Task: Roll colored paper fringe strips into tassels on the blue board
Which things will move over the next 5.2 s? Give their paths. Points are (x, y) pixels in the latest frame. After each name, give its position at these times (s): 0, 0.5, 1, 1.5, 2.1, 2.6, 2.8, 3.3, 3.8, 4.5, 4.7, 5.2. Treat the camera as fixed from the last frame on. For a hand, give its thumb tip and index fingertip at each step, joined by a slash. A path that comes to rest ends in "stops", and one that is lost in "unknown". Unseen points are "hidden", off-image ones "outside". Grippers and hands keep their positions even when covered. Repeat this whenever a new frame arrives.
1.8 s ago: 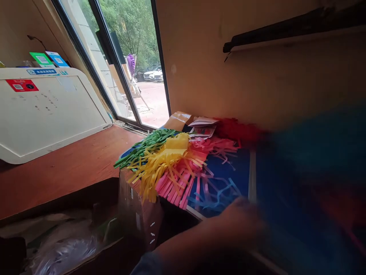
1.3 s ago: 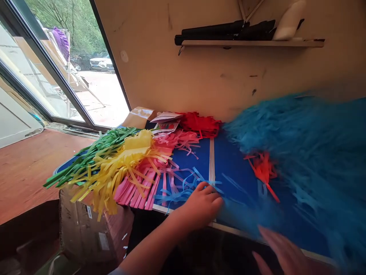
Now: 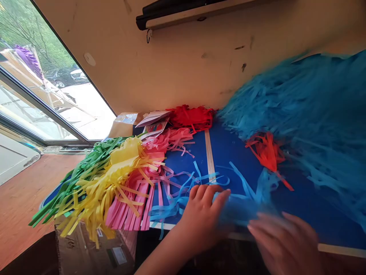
light blue paper fringe strip: (239, 212) (238, 231) (248, 236) (238, 225) (242, 221) (235, 216) (236, 214) (236, 210) (236, 208) (235, 208) (236, 211) (236, 211)
left hand: (234, 224)/(230, 195) (232, 247)/(231, 242) (234, 250)/(236, 237) (232, 250)/(229, 236) (231, 238)/(238, 216) (218, 210)/(217, 212) (219, 209)/(218, 209) (220, 205)/(214, 203) (217, 201)/(216, 201) (216, 203)/(215, 201) (218, 207)/(216, 206) (215, 206)/(213, 208)
right hand: (258, 233)/(245, 231) (254, 261)/(242, 233) unknown

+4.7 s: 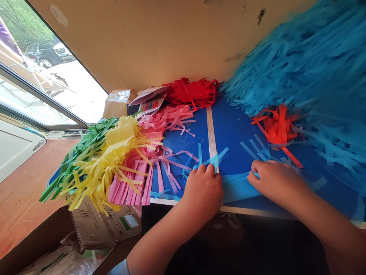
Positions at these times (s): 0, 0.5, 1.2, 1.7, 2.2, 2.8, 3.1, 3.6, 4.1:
left hand: (217, 184)/(216, 183) (214, 183)/(213, 185) (210, 183)/(211, 183) (211, 179)/(209, 180) (208, 177)/(208, 178) (262, 230)/(243, 185) (240, 233)/(236, 188) (227, 233)/(234, 191) (221, 227)/(211, 179)
right hand: (253, 171)/(257, 178) (254, 175)/(255, 177) (253, 173)/(252, 176) (254, 174)/(252, 177) (256, 175)/(251, 178) (255, 172)/(249, 175) (256, 172)/(248, 175) (211, 218)/(212, 179) (242, 216)/(250, 176)

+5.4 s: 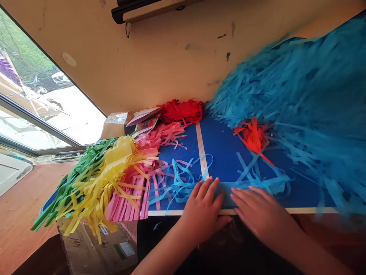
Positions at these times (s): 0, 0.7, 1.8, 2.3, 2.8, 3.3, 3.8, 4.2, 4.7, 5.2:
light blue paper fringe strip: (227, 193) (224, 199) (222, 194) (223, 193) (224, 192) (222, 193) (226, 193) (218, 198) (223, 208) (225, 208)
left hand: (232, 219)/(224, 194) (222, 221)/(225, 212) (204, 195)/(204, 197) (204, 193)/(204, 195) (236, 218)/(230, 197) (230, 233)/(207, 192) (225, 232)/(212, 193) (214, 225)/(211, 196) (220, 220)/(224, 209) (216, 211)/(214, 211)
right hand: (243, 207)/(233, 199) (243, 223)/(228, 215) (237, 186)/(242, 197) (240, 185)/(239, 189) (240, 184)/(235, 178) (242, 183)/(233, 172) (240, 226)/(244, 185) (229, 213)/(220, 198) (236, 217)/(225, 210) (238, 208)/(234, 213)

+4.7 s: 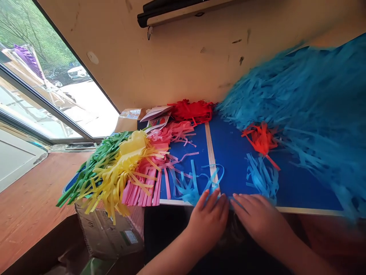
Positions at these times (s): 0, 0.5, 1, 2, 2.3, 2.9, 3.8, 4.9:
light blue paper fringe strip: (229, 201) (231, 201) (233, 197) (229, 197) (229, 196) (230, 196) (229, 193) (231, 190)
left hand: (227, 211)/(230, 202) (222, 203)/(221, 203) (226, 200)/(224, 204) (214, 197)/(212, 199) (212, 194)/(210, 196) (212, 193)/(211, 193) (211, 191)/(211, 190) (208, 189)/(212, 188)
right hand: (242, 209)/(230, 203) (244, 201)/(240, 207) (244, 198)/(241, 203) (245, 190)/(249, 199) (245, 190)/(249, 198) (243, 191)/(250, 199) (243, 189)/(252, 195) (241, 209)/(242, 185)

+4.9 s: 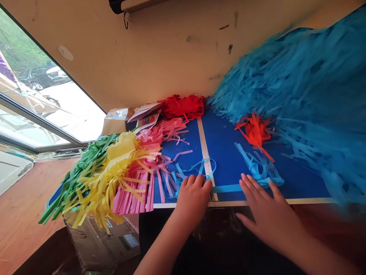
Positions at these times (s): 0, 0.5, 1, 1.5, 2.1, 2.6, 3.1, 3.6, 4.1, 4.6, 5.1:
light blue paper fringe strip: (227, 188) (227, 186) (223, 194) (233, 204) (231, 204) (233, 203) (233, 203) (231, 201) (229, 200) (229, 200) (227, 191)
left hand: (203, 189)/(208, 187) (261, 238)/(239, 189) (224, 215)/(218, 193) (225, 210)/(228, 206) (215, 207)/(214, 209) (208, 204)/(208, 209) (226, 205)/(224, 207) (218, 207)/(218, 206) (208, 203)/(208, 205) (208, 201)/(205, 200) (206, 187)/(205, 184)
right hand: (238, 208)/(238, 182) (245, 205)/(240, 183) (233, 211)/(226, 196) (248, 210)/(236, 208) (250, 196)/(252, 204) (257, 196)/(257, 201) (243, 202)/(239, 207) (244, 196)/(245, 204) (250, 193)/(252, 201) (249, 193)/(253, 199) (244, 186)/(250, 192)

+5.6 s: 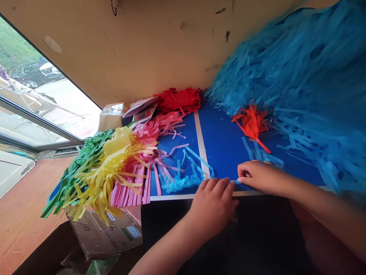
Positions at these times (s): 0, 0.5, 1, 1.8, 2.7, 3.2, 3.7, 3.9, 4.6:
light blue paper fringe strip: (226, 182) (232, 187) (227, 187) (224, 187) (225, 184) (223, 186) (224, 186) (226, 187) (225, 190)
left hand: (238, 201)/(234, 182) (227, 190)/(224, 192) (214, 191)/(213, 192) (203, 188)/(201, 192) (204, 184)/(193, 178) (205, 187)/(192, 179) (205, 187)/(192, 179) (206, 189)/(199, 174) (174, 204)/(173, 189)
right hand: (240, 177)/(244, 182) (240, 184)/(237, 190) (242, 182)/(244, 191) (246, 180)/(250, 188) (196, 218)/(200, 191) (216, 209)/(217, 185) (243, 199)/(240, 182) (246, 196)/(242, 182) (246, 195)/(241, 185)

